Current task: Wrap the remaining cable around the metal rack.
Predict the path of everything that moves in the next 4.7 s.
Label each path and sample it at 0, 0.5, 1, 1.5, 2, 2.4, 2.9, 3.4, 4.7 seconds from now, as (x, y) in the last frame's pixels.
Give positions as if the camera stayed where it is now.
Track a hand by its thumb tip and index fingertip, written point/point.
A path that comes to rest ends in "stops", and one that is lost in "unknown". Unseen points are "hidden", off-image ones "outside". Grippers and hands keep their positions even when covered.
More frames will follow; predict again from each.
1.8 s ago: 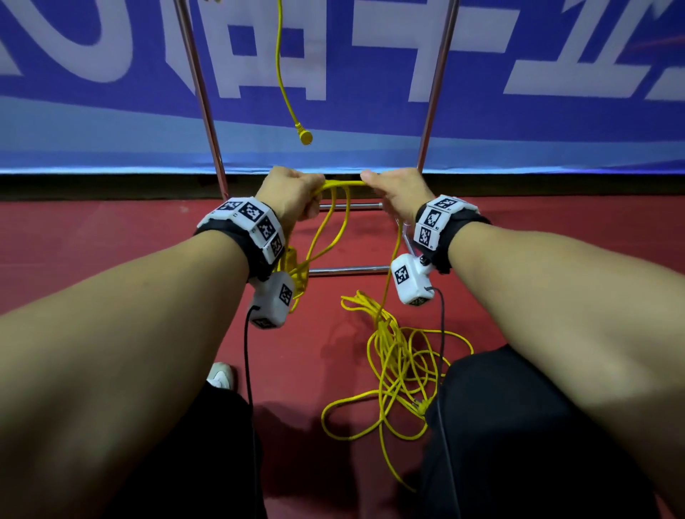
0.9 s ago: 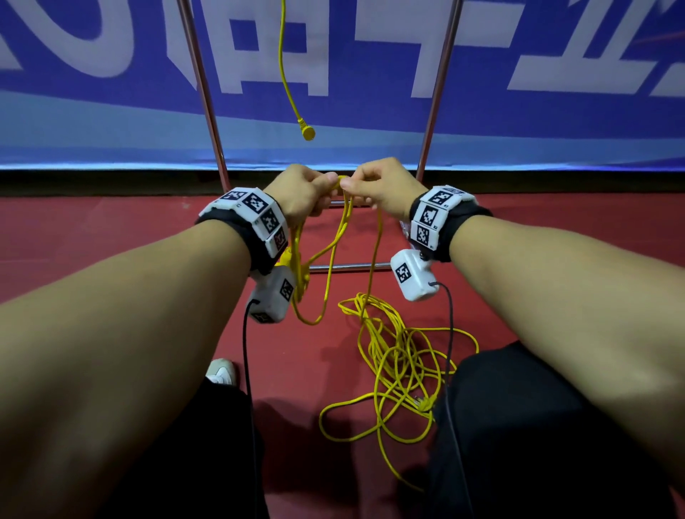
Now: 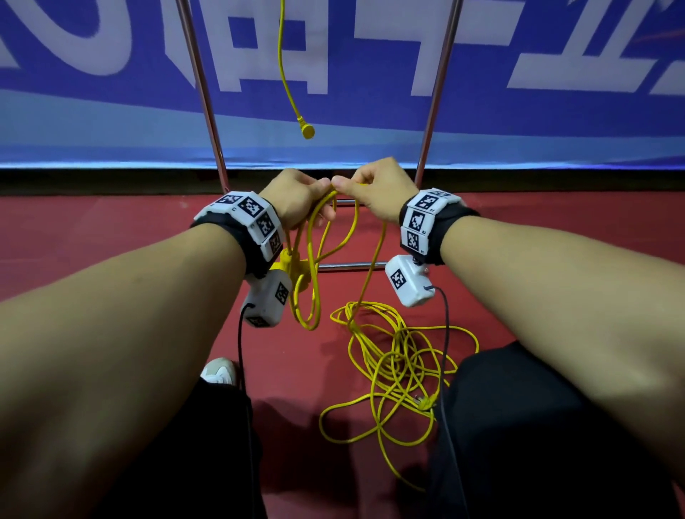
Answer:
yellow extension cable: (312, 223) (333, 223) (333, 223) (327, 218) (329, 215) (299, 208) (304, 210) (317, 214) (320, 218)
left hand: (329, 177)/(331, 208) (341, 172)/(339, 198) (339, 168)/(335, 194) (316, 186)/(321, 203) (322, 148)/(314, 176) (297, 141)/(291, 171) (299, 132)/(302, 151) (310, 148)/(314, 183) (322, 155)/(318, 183)
right hand: (333, 178)/(360, 199) (353, 205)/(375, 207) (350, 199)/(369, 213) (359, 158)/(361, 199) (339, 209)/(354, 226) (376, 175)/(373, 196) (337, 194)/(341, 208) (317, 163)/(335, 165) (313, 161)/(337, 181)

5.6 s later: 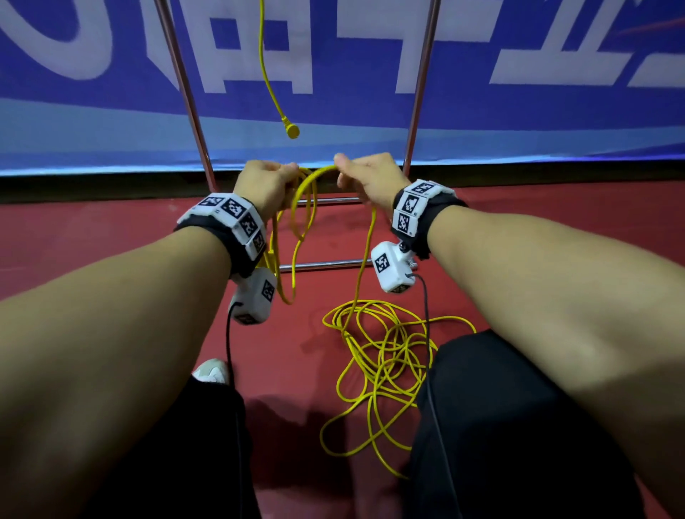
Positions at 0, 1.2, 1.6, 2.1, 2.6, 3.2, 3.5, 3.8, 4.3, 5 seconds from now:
yellow extension cable: (308, 214) (296, 222) (302, 224) (297, 217) (307, 228) (305, 224) (289, 233) (298, 231) (302, 225) (298, 232)
left hand: (295, 165)/(294, 188) (300, 176)/(297, 203) (299, 159)/(305, 186) (272, 144)/(276, 175) (308, 173)/(304, 197) (289, 156)/(290, 182) (293, 170)/(297, 195) (305, 177)/(301, 201) (280, 149)/(281, 177) (294, 177)/(297, 200)
right hand: (334, 155)/(341, 187) (316, 174)/(328, 193) (298, 173)/(315, 185) (338, 190)/(348, 214) (307, 172)/(321, 190) (331, 180)/(347, 212) (338, 158)/(365, 190) (300, 176)/(328, 202) (320, 207)/(339, 229) (316, 168)/(334, 198)

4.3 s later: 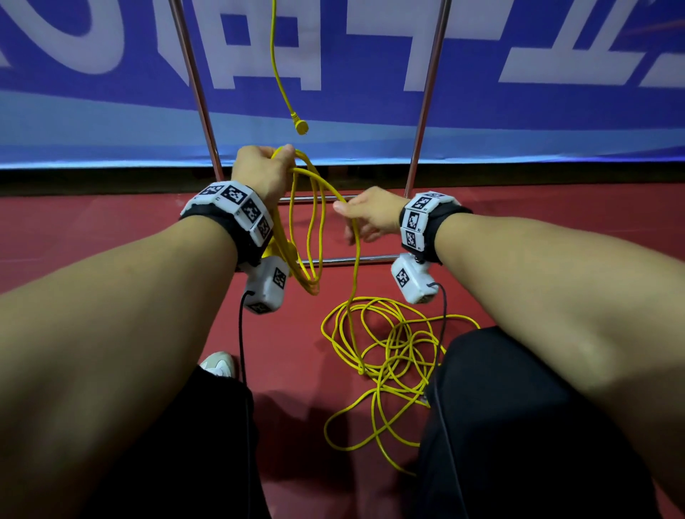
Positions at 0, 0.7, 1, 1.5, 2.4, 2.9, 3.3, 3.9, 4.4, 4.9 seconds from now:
yellow extension cable: (311, 219) (308, 226) (298, 224) (302, 218) (295, 224) (296, 216) (291, 214) (281, 213) (282, 220) (291, 219)
left hand: (292, 143)/(292, 172) (305, 172)/(307, 194) (313, 178)/(311, 196) (308, 150)/(308, 178) (292, 161)/(303, 180) (297, 147)/(289, 171) (282, 145)/(282, 177) (262, 140)/(271, 170) (275, 162)/(281, 179) (309, 155)/(310, 186)
right hand: (330, 203)/(348, 225) (327, 163)/(345, 193) (308, 171)/(333, 200) (333, 210)/(348, 230) (353, 156)/(357, 187) (362, 193)/(368, 204) (369, 173)/(391, 192) (388, 169)/(388, 192) (377, 169)/(377, 182) (320, 171)/(326, 191)

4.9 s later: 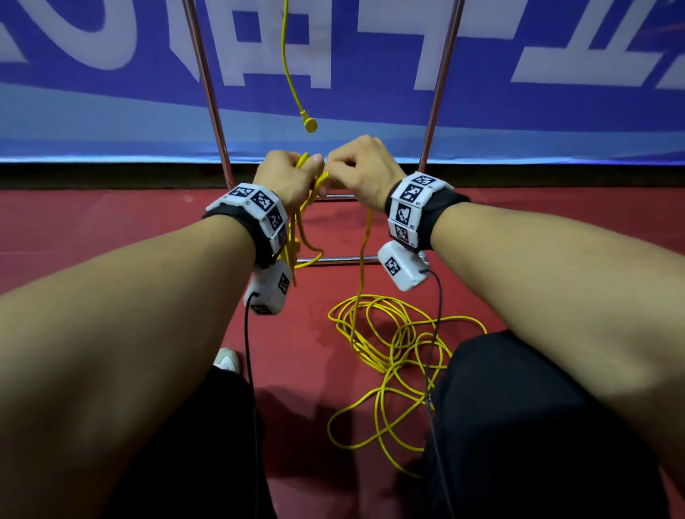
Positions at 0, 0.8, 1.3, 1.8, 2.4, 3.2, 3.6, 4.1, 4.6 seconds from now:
yellow extension cable: (299, 217) (293, 213) (304, 223) (311, 221) (309, 222) (312, 217) (317, 233) (310, 230) (302, 229)
left hand: (318, 152)/(319, 184) (273, 130)/(280, 157) (296, 170)/(304, 182) (319, 176)/(321, 191) (312, 167)/(313, 190) (309, 157)/(308, 177) (324, 183)/(327, 198) (325, 172)/(322, 191) (308, 167)/(308, 195)
right hand: (328, 169)/(334, 189) (348, 209)/(358, 224) (380, 152)/(387, 183) (317, 175)/(341, 201) (364, 164)/(376, 198) (348, 190)/(361, 216) (349, 173)/(374, 188) (324, 185)/(342, 208) (351, 182)/(366, 198)

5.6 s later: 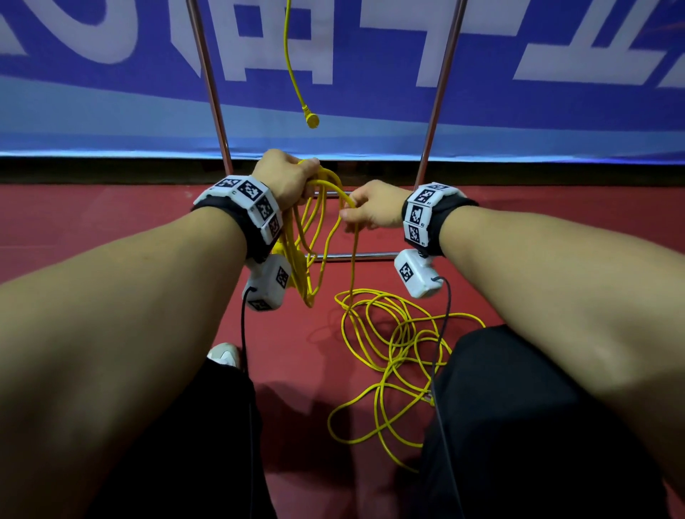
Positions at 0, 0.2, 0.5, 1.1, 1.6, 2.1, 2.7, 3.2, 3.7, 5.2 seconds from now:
left hand: (317, 157)/(312, 189) (312, 161)/(311, 191) (319, 175)/(319, 198) (301, 148)/(299, 171) (300, 145)/(297, 175) (310, 160)/(303, 181) (298, 130)/(301, 161) (310, 160)/(306, 189) (324, 169)/(313, 196) (319, 155)/(311, 180)
right hand: (336, 214)/(350, 224) (345, 177)/(358, 205) (335, 164)/(353, 195) (348, 203)/(365, 219) (359, 173)/(373, 181) (311, 175)/(306, 174) (327, 202)/(343, 220) (361, 166)/(362, 185) (325, 194)/(340, 203) (316, 163)/(341, 190)

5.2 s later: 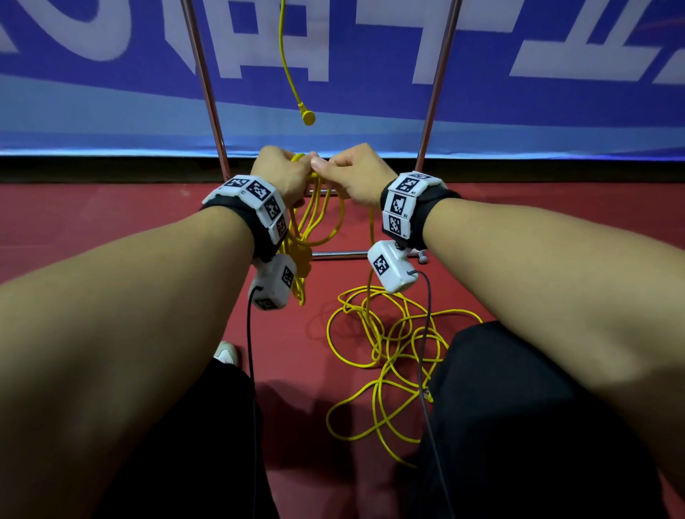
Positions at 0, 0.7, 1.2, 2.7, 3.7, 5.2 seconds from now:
left hand: (315, 151)/(307, 177) (325, 150)/(323, 180) (298, 132)/(293, 167) (304, 161)/(304, 189) (301, 162)/(302, 187) (309, 165)/(308, 190)
right hand: (312, 159)/(338, 187) (327, 160)/(363, 184) (326, 182)/(346, 213) (345, 153)/(359, 181) (335, 161)/(364, 188) (324, 159)/(365, 177)

